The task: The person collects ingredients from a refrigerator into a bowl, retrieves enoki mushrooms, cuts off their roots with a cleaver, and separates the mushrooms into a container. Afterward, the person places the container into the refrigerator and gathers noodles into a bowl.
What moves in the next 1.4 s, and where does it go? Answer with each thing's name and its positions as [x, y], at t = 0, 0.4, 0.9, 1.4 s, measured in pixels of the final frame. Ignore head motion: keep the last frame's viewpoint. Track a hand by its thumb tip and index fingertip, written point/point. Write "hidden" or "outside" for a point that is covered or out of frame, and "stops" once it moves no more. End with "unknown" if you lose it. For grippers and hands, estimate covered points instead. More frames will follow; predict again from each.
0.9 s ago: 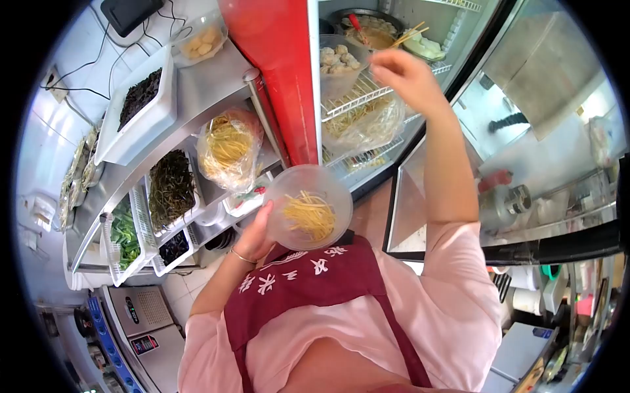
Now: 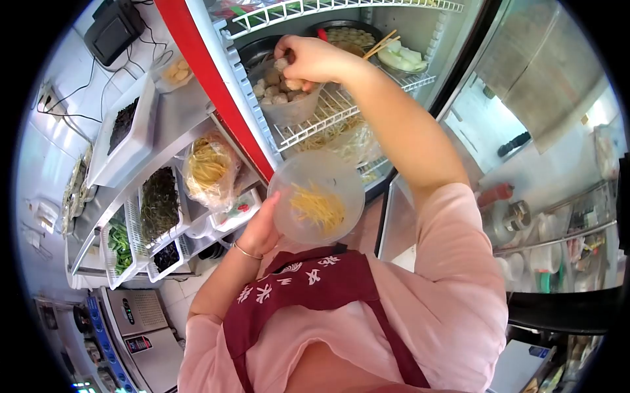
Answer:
clear plastic bowl with yellow noodles: [316, 197] [336, 183] stops
handful of meatballs: [293, 81] [335, 198] [339, 200] [341, 202]
left hand: [278, 190]/[297, 187] [299, 173]/[317, 172] [302, 177]/[318, 175] [304, 178]/[319, 178]
right hand: [283, 74]/[280, 63] [371, 89]/[364, 83] [390, 56]/[394, 51] [387, 51]/[390, 45]

